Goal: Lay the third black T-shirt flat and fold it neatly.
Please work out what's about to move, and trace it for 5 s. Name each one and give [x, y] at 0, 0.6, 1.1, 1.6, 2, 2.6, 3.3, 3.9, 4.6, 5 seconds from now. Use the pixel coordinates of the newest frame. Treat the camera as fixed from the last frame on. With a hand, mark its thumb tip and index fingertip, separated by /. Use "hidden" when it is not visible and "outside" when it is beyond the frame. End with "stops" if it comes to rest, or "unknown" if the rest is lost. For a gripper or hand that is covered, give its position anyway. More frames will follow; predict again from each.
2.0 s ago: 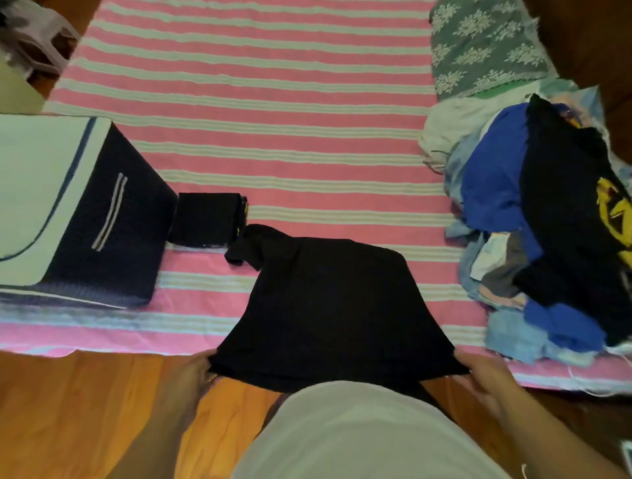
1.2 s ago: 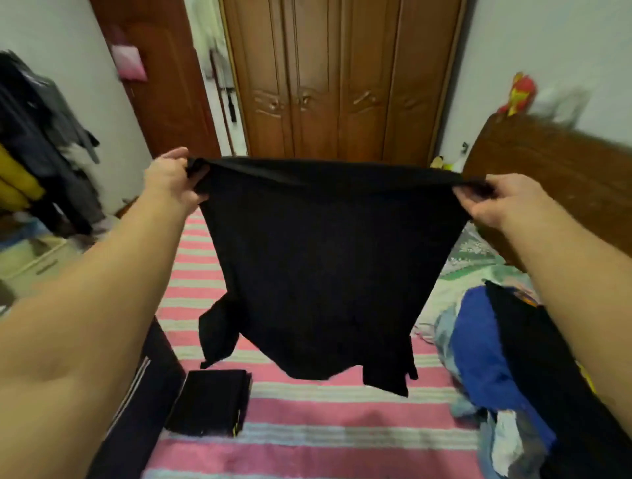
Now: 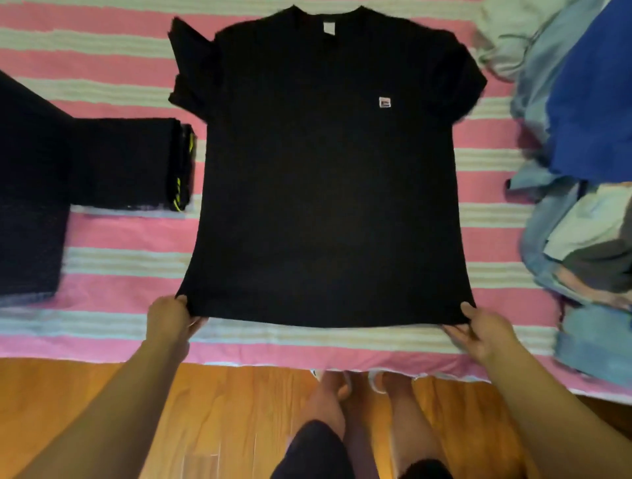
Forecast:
black T-shirt with small chest logo: [329, 173] [324, 185] [336, 181] [332, 160] [330, 153] [310, 154] [314, 182] [320, 184] [295, 178] [284, 196]
left hand: [186, 304]/[191, 297] [184, 324]/[177, 326] [318, 192]/[312, 173] [373, 187]/[370, 146] [373, 180]/[369, 146] [356, 137]/[360, 136] [459, 310]/[458, 312] [465, 348]/[454, 324] [310, 311]/[315, 305] [290, 309]/[292, 307]
right hand: [460, 308]/[459, 306] [455, 338]/[458, 348] [502, 142]/[503, 148] [471, 72]/[479, 80] [478, 78]/[484, 83] [415, 80]/[406, 69] [430, 65]/[423, 62] [497, 78]/[496, 84] [377, 8]/[375, 8] [288, 77]/[286, 75]

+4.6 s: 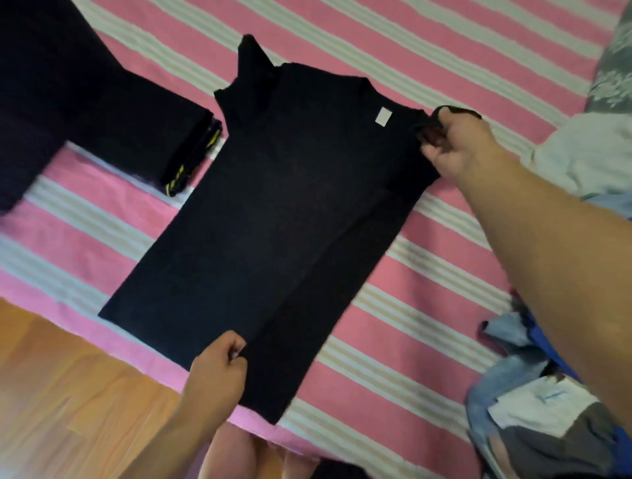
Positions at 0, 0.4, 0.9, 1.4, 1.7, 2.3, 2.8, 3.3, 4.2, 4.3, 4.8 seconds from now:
black T-shirt with small chest logo: [286, 227] [274, 231] [278, 221] [283, 225] [286, 225] [277, 224] [275, 224] [276, 212] [318, 211] [321, 206] [312, 201]
left hand: [234, 364]/[241, 362] [222, 345]/[224, 343] [216, 347]/[201, 349] [264, 414]/[264, 417] [265, 398]/[266, 412] [218, 344]/[216, 355] [210, 362]/[203, 373] [212, 357]/[200, 357] [340, 147]/[350, 113] [342, 130]/[343, 122] [320, 87]/[310, 112]
right hand: [436, 117]/[434, 115] [332, 129]/[332, 125] [321, 127]/[336, 128] [371, 211]/[373, 213] [367, 212]/[373, 215] [280, 378]/[280, 396] [278, 411]/[280, 408] [301, 394]/[301, 395] [415, 163]/[406, 142] [420, 153]/[410, 140] [409, 123]/[415, 110]

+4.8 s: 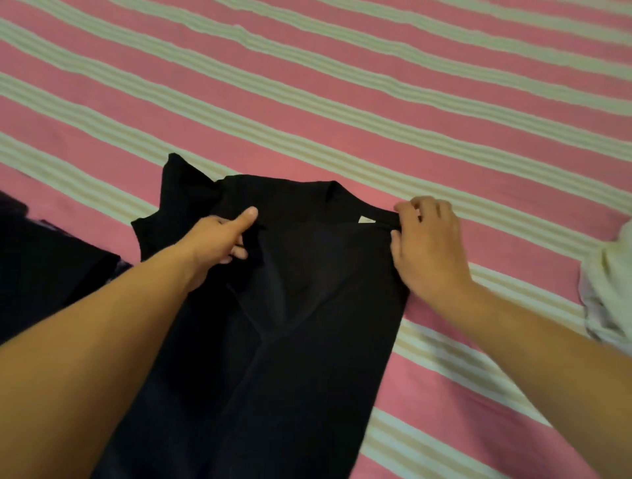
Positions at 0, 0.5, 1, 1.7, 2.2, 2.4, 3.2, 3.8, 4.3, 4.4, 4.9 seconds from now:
black T-shirt with small chest logo: [267, 360] [263, 362] [240, 403] [203, 445] [218, 426] [219, 418] [223, 398] [225, 386] [225, 380] [220, 386] [214, 410]
left hand: [260, 206]/[254, 235] [236, 281]/[221, 300] [220, 321]/[214, 322] [291, 405]/[292, 363] [264, 346]/[261, 353] [270, 345]/[259, 342] [260, 357]/[258, 336] [314, 385]/[310, 364] [338, 376]/[336, 324] [343, 381]/[333, 325] [166, 368]/[151, 332]
right hand: [398, 234]/[403, 215] [329, 278]/[337, 239] [237, 242]/[241, 211] [456, 323]/[428, 325] [334, 222]/[330, 217] [330, 216]/[323, 216] [326, 215]/[325, 208] [378, 279]/[384, 278] [382, 267]/[387, 246] [336, 272]/[340, 232] [272, 253]/[277, 217]

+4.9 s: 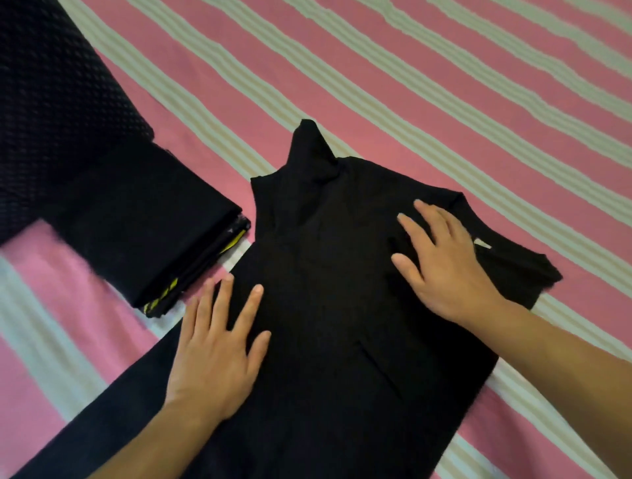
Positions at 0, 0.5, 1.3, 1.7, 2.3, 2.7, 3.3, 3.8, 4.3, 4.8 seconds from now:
black T-shirt with small chest logo: [306, 385] [304, 379] [319, 387] [307, 395] [318, 373] [347, 339] [350, 335] [308, 373] [283, 402] [277, 410]
left hand: [262, 329]/[249, 289] [264, 334]/[253, 290] [323, 239]/[304, 202] [317, 273]/[325, 267] [394, 373]/[413, 335] [462, 292]/[461, 246] [458, 294]/[454, 249] [428, 307]/[430, 260] outside/[28, 454] [73, 447]/[47, 448]
right hand: [396, 251]/[402, 215] [290, 160]/[317, 148] [382, 256]/[402, 231] [438, 263]/[436, 247] [569, 286]/[558, 264] [539, 277]/[533, 271] [545, 256]/[546, 272] [513, 256]/[516, 242] [382, 246]/[412, 238] [372, 281]/[370, 278]

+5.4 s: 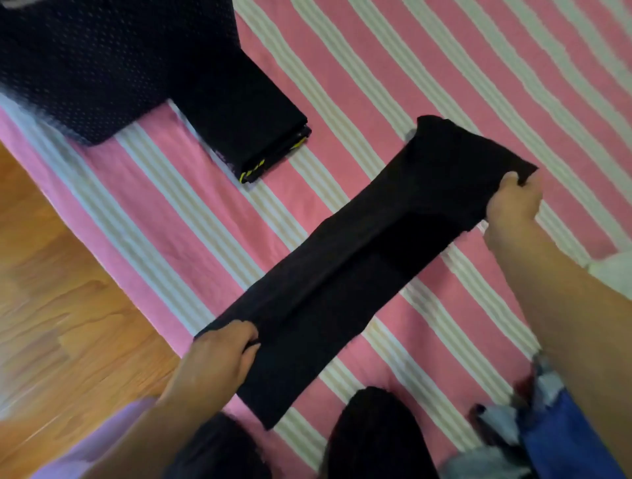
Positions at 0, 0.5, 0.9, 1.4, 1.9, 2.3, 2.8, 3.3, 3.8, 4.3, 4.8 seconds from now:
black T-shirt with small chest logo: [355, 252] [365, 263] [373, 264] [367, 263] [363, 270] [353, 269] [362, 270] [373, 264] [386, 259] [386, 249] [391, 253]
left hand: [254, 345]/[253, 342] [270, 388]/[276, 386] [292, 419]/[288, 404] [209, 350]/[214, 350] [204, 373]/[220, 352] [183, 372]/[194, 365] [211, 365]/[205, 353] [309, 335]/[302, 337] [429, 214]/[433, 188] [455, 160]/[453, 153] [455, 197]/[464, 174]
right hand: [512, 177]/[519, 176] [506, 222]/[502, 221] [482, 250]/[482, 248] [368, 237]/[371, 213] [292, 403]/[289, 409] [279, 421]/[275, 423] [275, 410]/[278, 419] [494, 279]/[499, 278] [493, 253]/[494, 262] [492, 259]/[500, 265] [491, 261]/[497, 267]

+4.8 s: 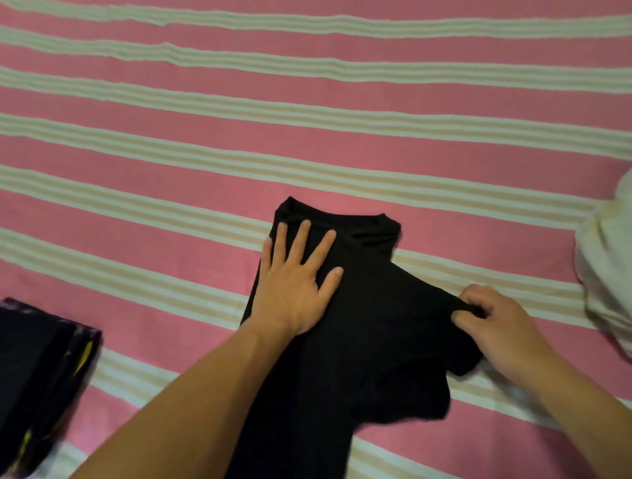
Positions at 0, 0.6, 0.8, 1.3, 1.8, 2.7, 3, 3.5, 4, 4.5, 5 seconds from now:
black T-shirt with small chest logo: [301, 415] [280, 421] [280, 429] [282, 438] [255, 478] [294, 430] [289, 421] [286, 413] [289, 419] [291, 408] outside
left hand: [336, 267]/[327, 228] [434, 439]/[432, 404] [414, 429]/[430, 411] [454, 456]/[420, 409] [347, 434]/[362, 423] [321, 357]/[316, 299] [316, 308]/[317, 266] [253, 328]/[257, 297] [262, 285]/[261, 290] [291, 226]/[287, 233] [190, 391]/[199, 355]
right hand: [456, 315]/[470, 324] [451, 305]/[465, 321] [449, 302]/[471, 318] [450, 311]/[479, 324] [386, 264]/[393, 271] [384, 218]/[417, 203] [381, 241]/[390, 234] [371, 248]/[355, 239] [351, 252]/[360, 257] [346, 242]/[369, 243] [333, 411]/[333, 401]

